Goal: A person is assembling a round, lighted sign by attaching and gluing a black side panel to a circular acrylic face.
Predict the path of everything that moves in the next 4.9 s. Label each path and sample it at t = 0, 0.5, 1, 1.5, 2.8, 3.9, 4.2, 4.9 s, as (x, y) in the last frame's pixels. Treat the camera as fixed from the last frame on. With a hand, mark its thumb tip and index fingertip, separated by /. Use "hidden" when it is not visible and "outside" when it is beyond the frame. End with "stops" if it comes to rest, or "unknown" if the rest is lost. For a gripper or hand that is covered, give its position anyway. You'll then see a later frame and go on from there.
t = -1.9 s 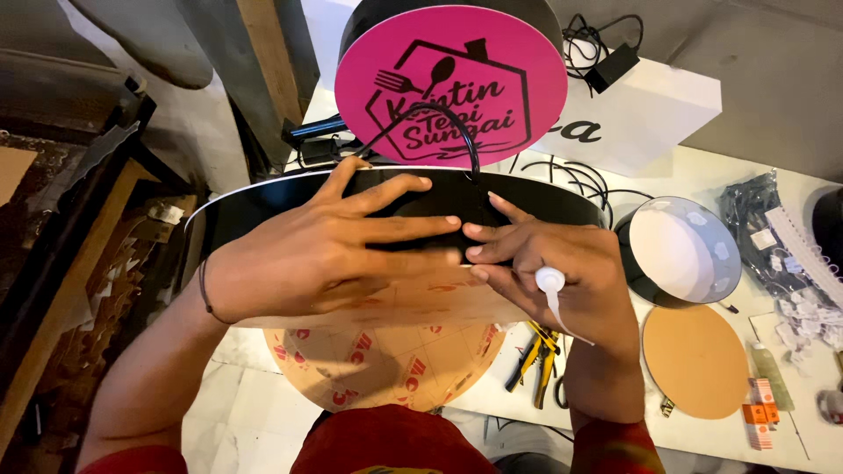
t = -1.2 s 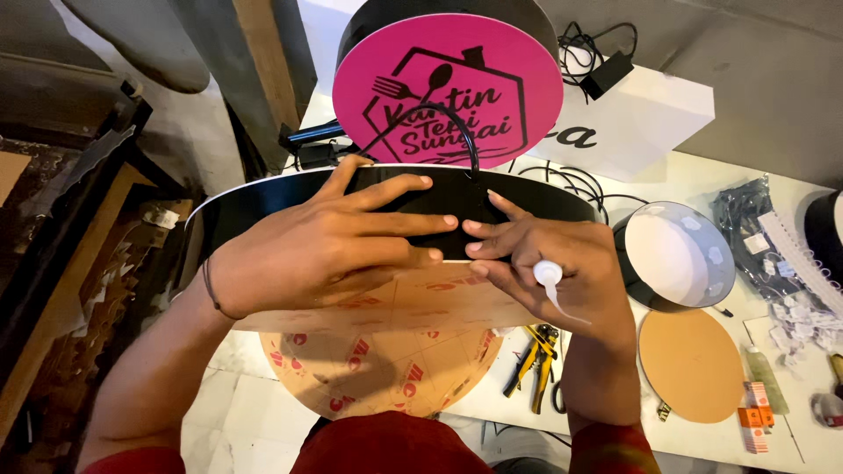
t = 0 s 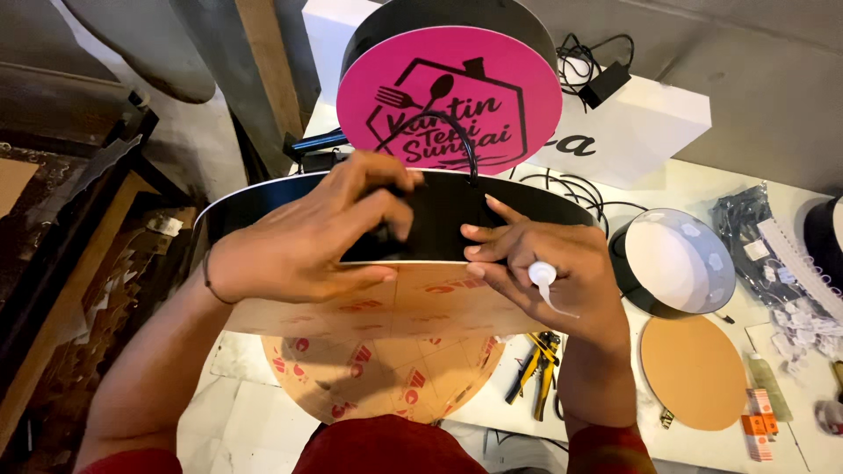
round sign body with black side panel: (406, 217) (405, 218) (401, 223) (422, 228) (487, 237) (447, 248) (433, 242) (424, 241)
large acrylic disc with red-printed brown paper: (399, 300) (397, 306) (387, 314) (395, 326) (437, 329) (438, 340) (430, 335) (417, 334)
small glue bottle with white nozzle: (541, 275) (529, 304) (505, 335) (596, 405) (613, 391) (444, 392) (435, 388) (438, 399)
left hand: (400, 273)/(396, 251) (418, 275)/(433, 179) (406, 279)/(426, 182) (409, 277)/(428, 175) (377, 284)/(403, 180) (421, 307)/(439, 196) (425, 301)/(442, 193) (421, 303)/(435, 190)
right hand: (474, 269)/(528, 286) (473, 271)/(511, 293) (445, 287)/(440, 296) (450, 309)/(467, 302) (579, 367)/(586, 373) (429, 375)/(430, 364) (420, 375)/(423, 363) (478, 389)/(458, 361)

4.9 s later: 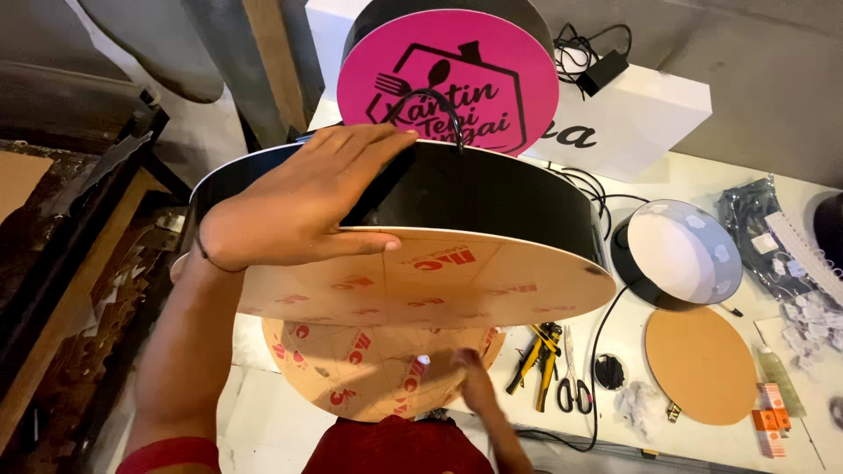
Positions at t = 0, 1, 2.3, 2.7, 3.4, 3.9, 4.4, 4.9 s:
round sign body with black side panel: (402, 187) (405, 195) (374, 181) (342, 182) (351, 188) stops
large acrylic disc with red-printed brown paper: (395, 279) (387, 289) (366, 285) (336, 284) stops
left hand: (399, 247)/(413, 138) (282, 275)/(289, 159) (222, 246)/(216, 160) (206, 235)/(196, 149) (344, 247)/(394, 216) (337, 252)/(393, 232) (345, 256)/(395, 241) (330, 241)/(382, 233)
right hand: (475, 378)/(455, 350) (476, 269)/(481, 164) (509, 247)/(499, 220) (502, 253)/(490, 238) (506, 246)/(477, 240) (493, 249)/(472, 240) (481, 266)/(482, 257) (507, 282)/(531, 204)

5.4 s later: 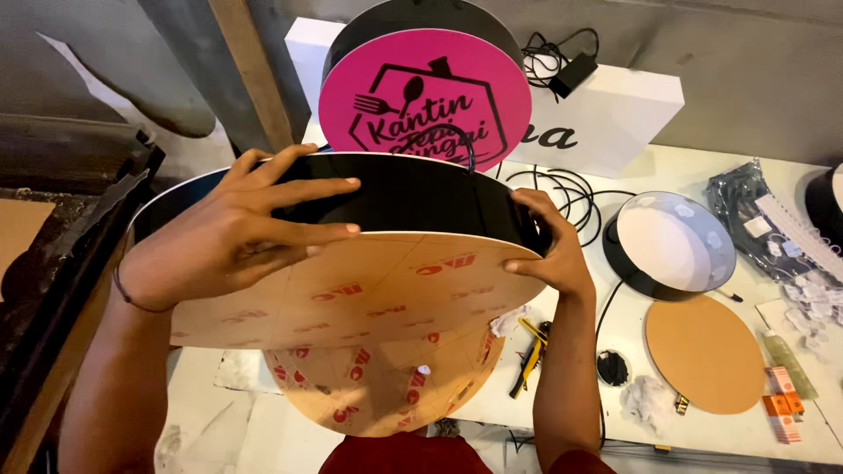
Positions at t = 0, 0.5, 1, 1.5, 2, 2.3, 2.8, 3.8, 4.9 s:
round sign body with black side panel: (345, 195) (348, 191) (363, 183) (362, 185) (355, 190) (354, 190) (346, 188) (326, 181) (356, 185)
large acrylic disc with red-printed brown paper: (340, 290) (340, 285) (352, 280) (347, 285) (341, 287) (342, 289) (336, 290) (318, 282) (335, 278)
small glue bottle with white nozzle: (423, 371) (423, 371) (423, 371) (428, 370) (448, 348) (528, 325) (500, 276) (390, 257) (601, 284)
left hand: (312, 251)/(356, 230) (336, 246)/(382, 231) (339, 236)/(383, 223) (332, 239)/(373, 222) (332, 245)/(375, 229) (339, 244)/(380, 229) (335, 246)/(374, 225) (315, 239)/(342, 229) (298, 241)/(319, 238)
right hand: (504, 267)/(512, 197) (519, 287)/(519, 211) (474, 382)/(474, 360) (406, 398)/(415, 355) (441, 351)/(434, 347) (498, 298)/(481, 299) (487, 240)/(470, 221) (404, 228)/(380, 215) (593, 288)/(604, 267)

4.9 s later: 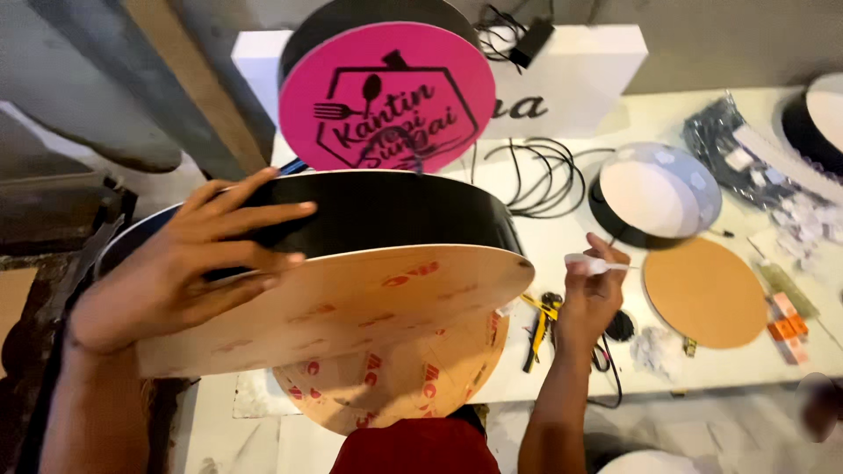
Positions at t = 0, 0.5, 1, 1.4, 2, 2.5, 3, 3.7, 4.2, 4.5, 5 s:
round sign body with black side panel: (323, 215) (354, 212) (360, 212) (360, 209) (345, 219) (342, 216) (338, 211) (310, 213) (289, 219) (281, 225) (274, 228)
large acrylic disc with red-printed brown paper: (320, 313) (344, 311) (344, 312) (342, 308) (336, 314) (331, 307) (330, 305) (318, 301) (304, 309) (297, 314) (292, 315)
small glue bottle with white nozzle: (589, 266) (529, 364) (519, 357) (525, 362) hidden hidden hidden hidden hidden hidden hidden
yellow utility knife: (540, 307) (540, 307) (540, 307) (540, 307) (539, 305) (577, 304) (624, 261) (502, 232) (389, 238) (373, 247) (369, 251)
left hand: (275, 284)/(296, 277) (272, 289)/(297, 268) (265, 285)/(289, 263) (261, 281)/(287, 260) (265, 285)/(284, 272) (263, 281)/(281, 267) (254, 275)/(266, 259) (308, 263)/(295, 248) (322, 243)/(353, 220) (323, 253)/(357, 220) (314, 255)/(355, 220)
right hand: (583, 265)/(591, 241) (522, 355)/(529, 350) (511, 352)/(520, 342) (523, 370)/(536, 351) (547, 312)/(536, 298) (582, 310)/(583, 301) (620, 307)/(608, 274) (529, 236)/(514, 218) (443, 240)/(389, 225) (444, 242)/(374, 236) (443, 244)/(369, 241)

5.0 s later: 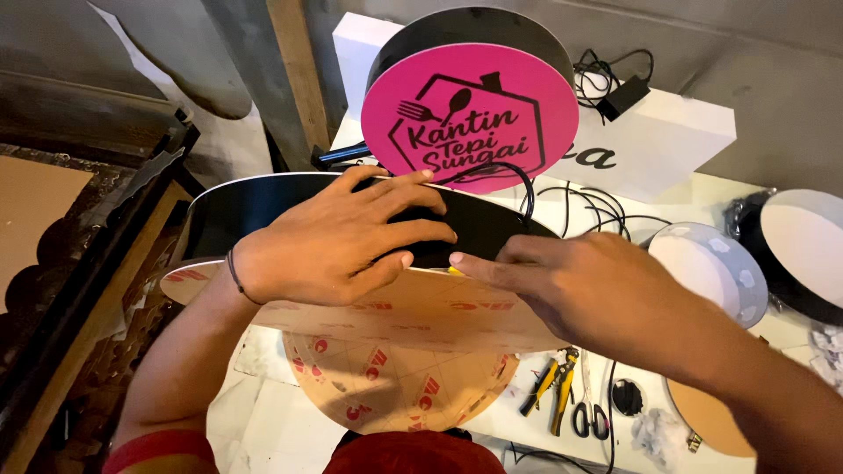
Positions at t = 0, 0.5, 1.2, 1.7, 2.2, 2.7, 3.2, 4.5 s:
round sign body with black side panel: (375, 221) (384, 228) (393, 233) (416, 226) (422, 210) (409, 207) (393, 213) (357, 204)
large acrylic disc with red-printed brown paper: (369, 308) (371, 304) (380, 306) (390, 302) (396, 294) (390, 291) (379, 298) (363, 309)
yellow utility knife: (461, 270) (504, 276) (612, 305) (607, 330) (565, 359) (566, 367) (569, 383) (569, 383)
left hand: (406, 258)/(449, 235) (411, 283)/(460, 250) (368, 287)/(425, 250) (356, 269)/(410, 233) (363, 255)/(413, 216) (364, 254)/(412, 218) (359, 229)/(370, 145) (339, 201)/(362, 163)
right hand: (522, 281)/(455, 258) (577, 297)/(490, 266) (669, 330)/(599, 294) (602, 336)/(610, 329) (570, 372)/(566, 365) (603, 331)/(585, 309) (557, 335)/(568, 332) (556, 297)/(552, 301)

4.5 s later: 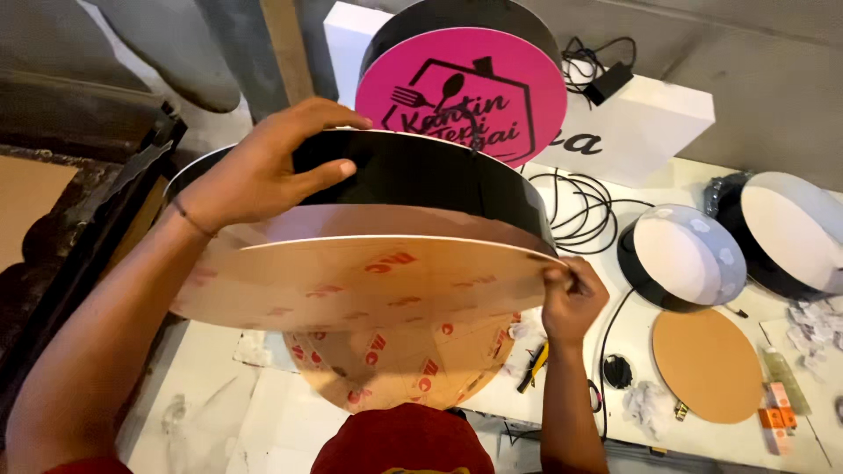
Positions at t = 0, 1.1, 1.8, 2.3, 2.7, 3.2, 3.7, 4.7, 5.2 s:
round sign body with black side panel: (369, 169) (384, 158) (389, 138) (396, 145) (394, 157) (393, 172) (371, 173) (363, 175) (358, 174)
large acrylic disc with red-printed brown paper: (369, 283) (365, 268) (352, 260) (360, 259) (363, 268) (374, 273) (371, 276) (367, 271) (362, 266)
left hand: (352, 165)/(372, 129) (353, 220)/(378, 183) (333, 199)/(355, 170) (321, 207)/(347, 175) (313, 224)/(342, 181) (339, 234)/(366, 204) (346, 238)/(374, 204) (356, 227)/(384, 209) (354, 219)/(375, 210)
right hand: (555, 264)/(551, 269) (551, 257)/(566, 251) (509, 267)/(535, 251) (523, 252)/(549, 240) (528, 264)/(553, 263) (508, 236)/(533, 227) (451, 229)/(464, 220) (426, 218)/(435, 209) (542, 223)/(534, 162)

